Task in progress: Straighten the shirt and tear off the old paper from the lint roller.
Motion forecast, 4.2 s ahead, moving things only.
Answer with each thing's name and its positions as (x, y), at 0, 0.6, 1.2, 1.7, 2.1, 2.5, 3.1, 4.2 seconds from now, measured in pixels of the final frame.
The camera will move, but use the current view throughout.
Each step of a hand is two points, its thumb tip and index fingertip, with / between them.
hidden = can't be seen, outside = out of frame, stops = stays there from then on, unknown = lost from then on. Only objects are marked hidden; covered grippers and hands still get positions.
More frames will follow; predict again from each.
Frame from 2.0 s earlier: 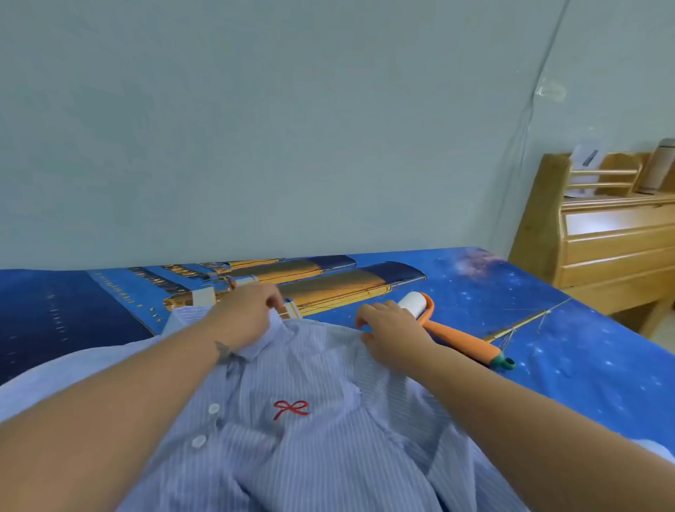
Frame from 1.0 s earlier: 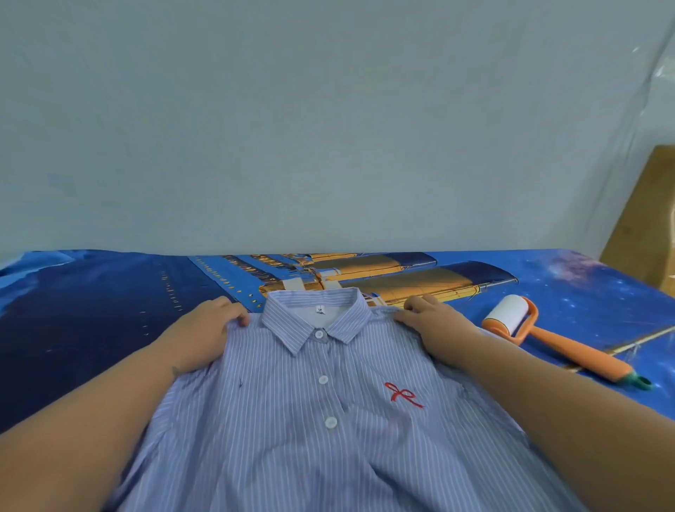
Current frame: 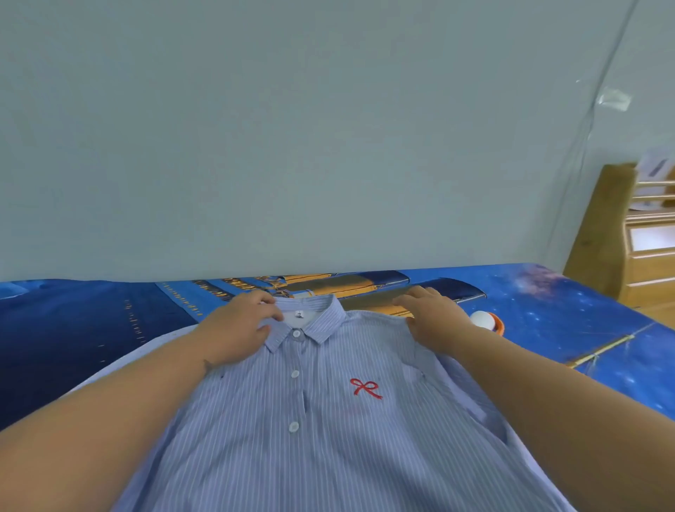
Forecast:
orange carrot-handled lint roller: (489, 324) (497, 338) (509, 297) (427, 337) (356, 341) (368, 345) (410, 318) (406, 321)
left hand: (270, 321)/(285, 316) (412, 359)/(417, 354) (406, 356)/(414, 351) (318, 336)/(329, 319) (312, 348)/(319, 325) (311, 342)/(321, 331) (312, 348)/(325, 333) (372, 268)/(372, 240)
right hand: (410, 316)/(391, 297) (500, 347)/(513, 340) (510, 312)/(510, 310) (439, 335)/(431, 332) (373, 333)/(368, 335) (387, 343)/(383, 348) (419, 322)/(412, 311) (396, 310)/(368, 329)

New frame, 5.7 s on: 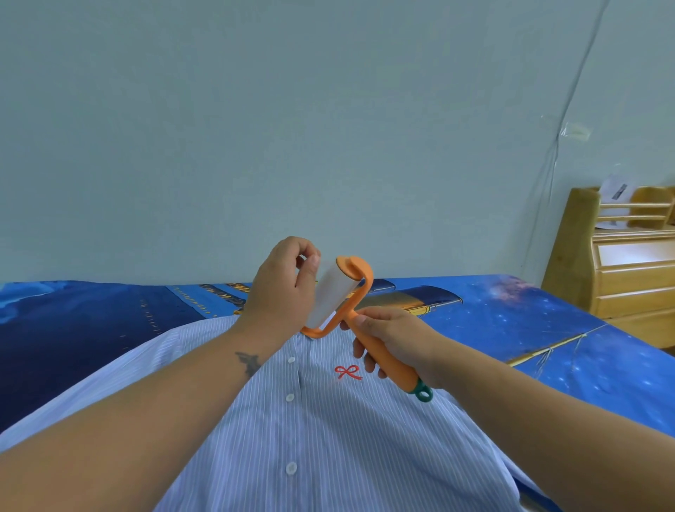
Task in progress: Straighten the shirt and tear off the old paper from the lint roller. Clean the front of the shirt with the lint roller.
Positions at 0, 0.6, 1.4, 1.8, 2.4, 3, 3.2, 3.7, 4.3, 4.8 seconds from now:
orange carrot-handled lint roller: (354, 317) (373, 316) (355, 326) (354, 329) (360, 327) (358, 323) (361, 320) (354, 326) (328, 343) (292, 353)
used white lint roller sheet: (326, 289) (324, 275) (326, 307) (321, 307) (297, 292) (308, 315) (291, 316) (263, 328) (180, 277) (179, 298)
left hand: (311, 254)/(316, 259) (270, 251)/(281, 252) (326, 286)/(338, 282) (317, 283)/(329, 285) (279, 269)/(291, 278) (298, 311)/(308, 303) (269, 311)/(285, 309) (253, 309)/(251, 311) (193, 303)/(178, 280) (168, 337)/(162, 339)
right hand: (355, 314)/(342, 329) (372, 313)/(364, 328) (360, 330)/(349, 341) (361, 333)/(349, 344) (370, 336)/(359, 324) (375, 334)/(366, 314) (377, 329)/(367, 312) (370, 335)/(359, 326) (340, 343)/(332, 337) (303, 352)/(298, 346)

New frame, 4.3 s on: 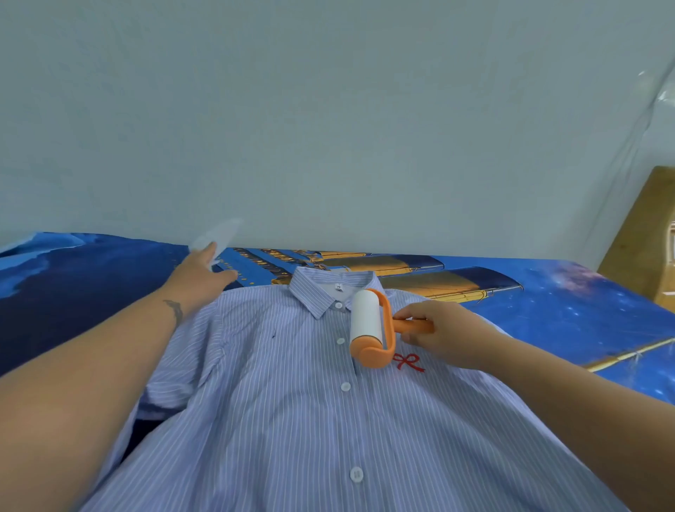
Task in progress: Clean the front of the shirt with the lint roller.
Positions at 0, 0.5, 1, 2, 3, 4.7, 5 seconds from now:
blue striped button-up shirt: (347, 396) (347, 396) (347, 396) (347, 396) (347, 396) (347, 396) (362, 454)
orange carrot-handled lint roller: (385, 327) (344, 335) (295, 329) (265, 327) (386, 315) (355, 405) (434, 380)
used white lint roller sheet: (216, 239) (217, 262) stops
left hand: (233, 269)/(216, 242) (206, 304)/(198, 305) (200, 299)/(193, 284) (177, 309)/(193, 304) (193, 328)/(213, 325) unknown
right hand: (400, 328)/(389, 320) (357, 335)/(349, 327) (311, 330)/(311, 329) (282, 329)/(290, 330) (409, 320)/(390, 311) (375, 411)/(368, 400) (458, 388)/(439, 372)

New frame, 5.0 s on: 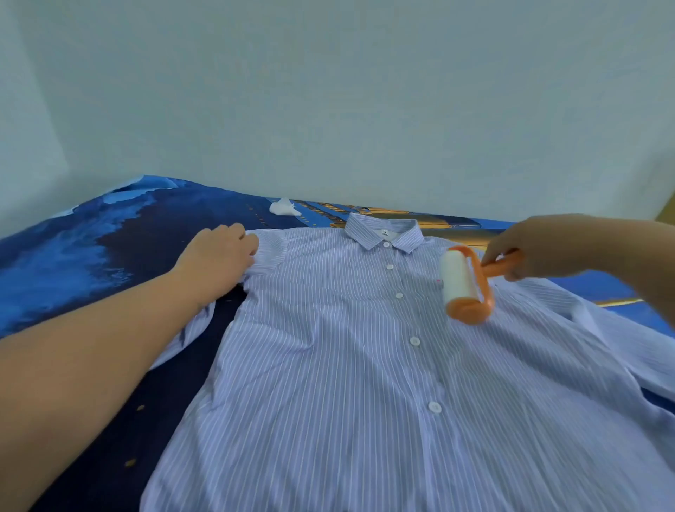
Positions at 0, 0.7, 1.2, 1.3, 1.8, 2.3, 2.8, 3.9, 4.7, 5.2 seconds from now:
blue striped button-up shirt: (411, 342) (396, 362) stops
orange carrot-handled lint roller: (477, 279) (351, 324) (283, 322) (305, 323) (456, 343) (436, 372) (277, 389) (531, 385) (602, 416) (628, 355)
left hand: (251, 247)/(247, 246) (240, 315)/(219, 330) (232, 317)/(230, 334) (233, 316)/(229, 333) (224, 316)/(227, 330) (246, 392)/(227, 308) (209, 409)/(229, 326) (278, 362)/(315, 323) (427, 381)/(432, 357) (422, 325)/(429, 324)
right hand: (497, 281)/(481, 274) (380, 325)/(355, 312) (306, 323)/(297, 316) (332, 329)/(319, 321) (489, 347)/(459, 337) (471, 370)/(436, 364) (314, 387)/(293, 371) (582, 383)/(539, 376) (659, 430)/(602, 404) outside/(634, 352)

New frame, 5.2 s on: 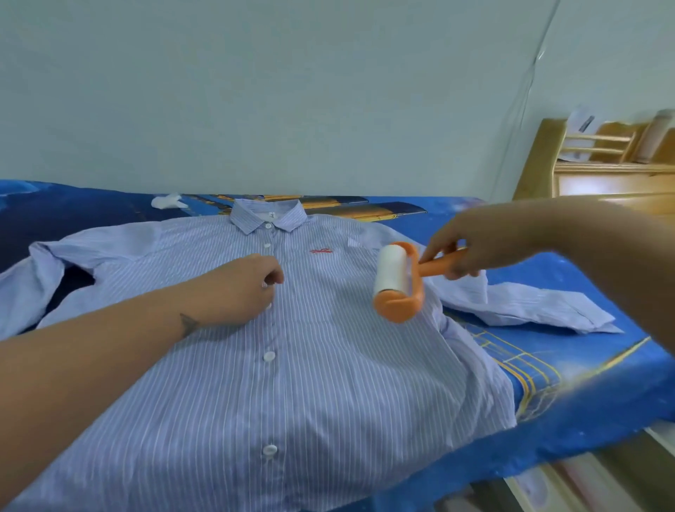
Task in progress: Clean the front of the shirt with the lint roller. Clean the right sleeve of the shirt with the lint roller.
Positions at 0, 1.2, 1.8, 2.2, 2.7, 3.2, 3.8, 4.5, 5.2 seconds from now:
orange carrot-handled lint roller: (412, 274) (422, 294) (354, 254) (297, 236) (305, 234) (400, 254) (351, 225) (347, 225) (479, 259)
left hand: (273, 284)/(283, 282) (279, 259)/(278, 263) (273, 243)/(285, 239) (262, 238)/(273, 224) (270, 223)/(280, 226) (281, 236)/(285, 229) (290, 234)/(301, 216) (295, 227)/(304, 226) (321, 240)/(312, 224)
right hand: (439, 273)/(417, 272) (443, 297)/(426, 290) (365, 253)/(358, 251) (317, 233)/(316, 241) (315, 235)/(311, 239) (420, 257)/(398, 254) (368, 222)/(365, 232) (357, 227)/(351, 230) (516, 254)/(486, 252)

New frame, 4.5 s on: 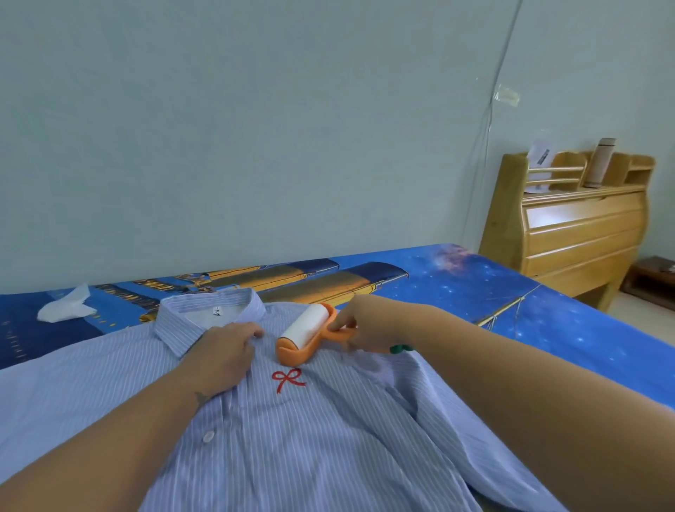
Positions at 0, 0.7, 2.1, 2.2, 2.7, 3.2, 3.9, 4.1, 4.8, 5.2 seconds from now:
blue striped button-up shirt: (221, 428) (221, 428) (281, 378) (284, 376) (338, 406) (338, 406) (338, 406) (358, 392) (369, 373) (358, 365)
orange carrot-handled lint roller: (320, 334) (507, 379) (473, 302) (474, 304) (415, 337) (472, 353) (599, 342) (592, 357) (593, 309) (566, 320)
left hand: (249, 336)/(262, 328) (287, 353)/(272, 325) (360, 319)/(368, 321) (364, 315)/(370, 320) (353, 325)/(364, 327) (386, 360)/(366, 341) (530, 390)/(517, 354) (540, 391)/(528, 367) (542, 377)/(532, 379) (548, 385)/(536, 382)
right hand: (335, 338)/(326, 337) (558, 374)/(514, 368) (509, 319)/(496, 306) (510, 321)/(497, 311) (430, 334)/(429, 330) (486, 355)/(486, 352) (623, 384)/(618, 369) (612, 412)/(607, 385) (644, 332)/(619, 313) (602, 348)/(582, 334)

